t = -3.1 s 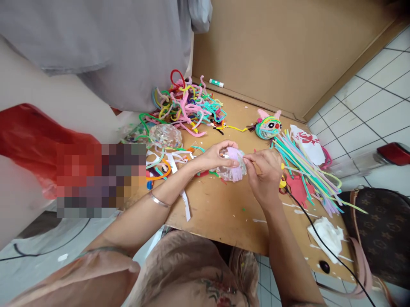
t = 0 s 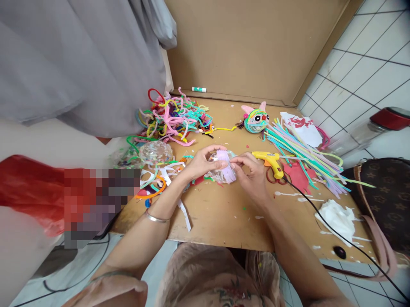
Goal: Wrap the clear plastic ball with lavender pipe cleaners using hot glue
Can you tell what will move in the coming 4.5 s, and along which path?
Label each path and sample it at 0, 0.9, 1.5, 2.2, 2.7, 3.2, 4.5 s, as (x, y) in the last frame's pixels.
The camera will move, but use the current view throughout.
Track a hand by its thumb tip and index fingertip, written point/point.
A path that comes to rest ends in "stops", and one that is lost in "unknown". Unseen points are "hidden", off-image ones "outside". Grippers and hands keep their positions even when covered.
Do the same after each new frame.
left hand: (229, 165)/(226, 151) (230, 163)/(228, 149) (230, 161)/(230, 152) (231, 161)/(232, 155) (231, 162)/(233, 155) (231, 174)/(231, 152) (234, 177)/(234, 158)

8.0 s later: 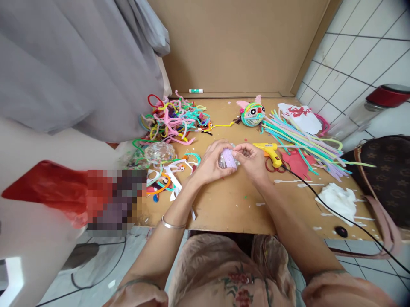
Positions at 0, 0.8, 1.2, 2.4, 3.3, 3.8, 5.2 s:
yellow hot glue gun: (270, 152) (270, 152) (266, 149) (258, 141) stops
left hand: (234, 170)/(233, 149) (232, 168)/(227, 148) (231, 169)/(226, 147) stops
right hand: (232, 152)/(234, 151) (250, 144)/(259, 141) (261, 152)/(275, 150) (252, 151)/(258, 147) (253, 151)/(256, 148) (252, 152)/(256, 149) (253, 152)/(262, 154)

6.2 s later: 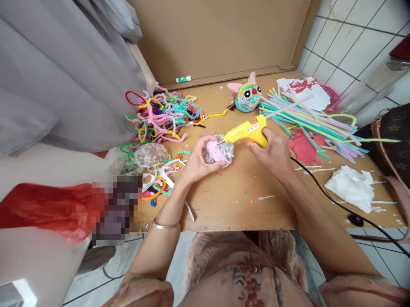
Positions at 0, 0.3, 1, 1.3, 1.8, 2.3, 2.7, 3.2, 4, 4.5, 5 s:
yellow hot glue gun: (250, 131) (250, 131) (251, 131) (252, 131) (251, 131) (251, 131) (253, 130) (264, 122) (268, 141) stops
right hand: (249, 142)/(258, 143) (249, 142)/(258, 142) (250, 142)/(259, 143) (251, 142)/(261, 143) (250, 142)/(260, 143) (251, 142)/(262, 144) (252, 141)/(261, 143) (256, 131)/(261, 135) (277, 131)/(277, 130) (307, 123)/(304, 118) (351, 142)/(358, 144)

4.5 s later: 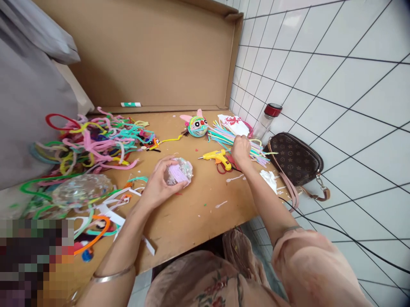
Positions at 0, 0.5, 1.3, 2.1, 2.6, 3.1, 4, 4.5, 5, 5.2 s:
long lavender pipe cleaner: hidden hidden hidden (289, 90) (243, 155) (187, 178) (193, 213) (228, 204) (216, 211) (221, 209)
right hand: (237, 145)/(236, 142) (261, 155)/(264, 155) (271, 157)/(268, 156) (345, 92)/(335, 96) (279, 118)/(287, 124) (214, 149)/(215, 148) (200, 168)/(192, 170) (193, 166)/(185, 167) (187, 167)/(183, 169) (186, 169)/(180, 171)

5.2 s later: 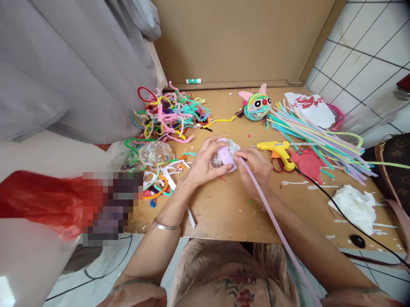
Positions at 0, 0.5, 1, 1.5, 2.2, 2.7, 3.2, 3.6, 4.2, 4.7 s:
long lavender pipe cleaner: (275, 223) (257, 223) (258, 226) (252, 225) (247, 225) (244, 225) (246, 225) (245, 224) (253, 222) (251, 220)
right hand: (238, 157)/(231, 158) (242, 163)/(231, 159) (239, 160)/(233, 163) (236, 159)/(231, 162) (235, 158)/(230, 161) (235, 158)/(230, 162) (235, 158)/(230, 162) (235, 158)/(230, 161) (233, 156)/(228, 155) (232, 164)/(232, 153)

